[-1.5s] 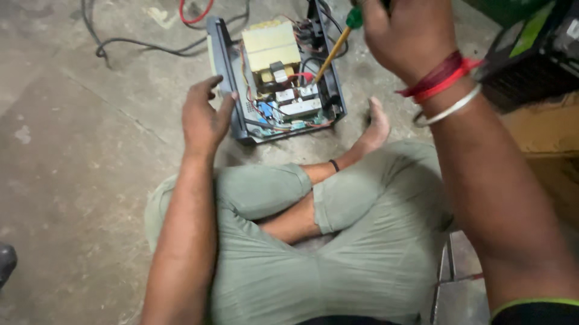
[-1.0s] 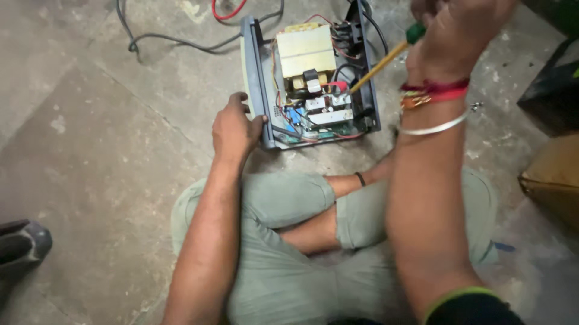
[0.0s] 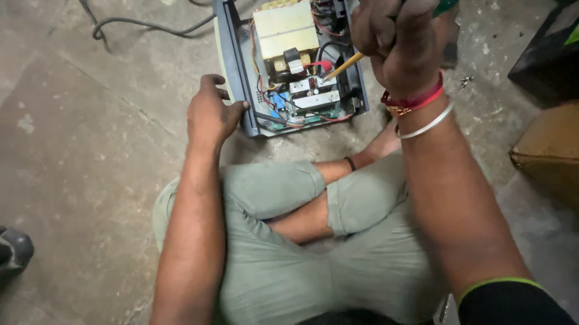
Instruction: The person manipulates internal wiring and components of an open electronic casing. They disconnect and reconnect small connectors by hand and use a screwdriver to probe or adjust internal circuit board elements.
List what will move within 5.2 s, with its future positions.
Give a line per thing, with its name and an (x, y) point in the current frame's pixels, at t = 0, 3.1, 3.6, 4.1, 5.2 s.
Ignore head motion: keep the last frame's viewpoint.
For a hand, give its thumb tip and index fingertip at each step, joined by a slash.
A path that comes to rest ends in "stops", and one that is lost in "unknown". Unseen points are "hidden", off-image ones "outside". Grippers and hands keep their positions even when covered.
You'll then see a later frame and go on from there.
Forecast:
green-handled screwdriver with yellow shaft: (371, 49) hidden hidden (340, 31) (416, 94)
left hand: (244, 106)/(218, 82) (250, 111)/(227, 110) (247, 110)/(227, 108) (250, 106)/(228, 104) (290, 82)/(291, 78)

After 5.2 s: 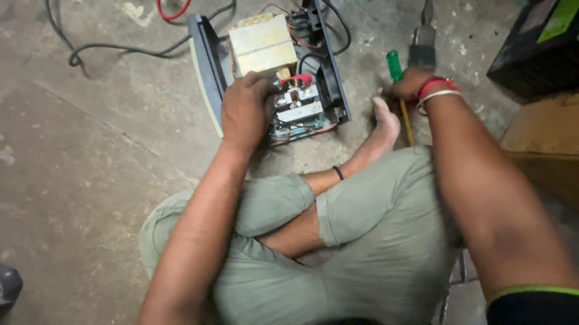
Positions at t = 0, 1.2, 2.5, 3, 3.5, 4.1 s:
green-handled screwdriver with yellow shaft: (401, 97) (383, 107) stops
small metal screw: hidden hidden (439, 83) (287, 129) (290, 95) (281, 96)
left hand: (273, 97)/(273, 93) (283, 105)/(279, 82) (254, 86)/(247, 64) (285, 120)/(301, 117) (263, 100)/(264, 83) (258, 91)/(260, 81)
right hand: (381, 94)/(401, 99) (444, 41)/(449, 40) (432, 83)/(435, 77) (297, 135)/(297, 117) (293, 95)/(297, 87) (282, 100)/(286, 93)

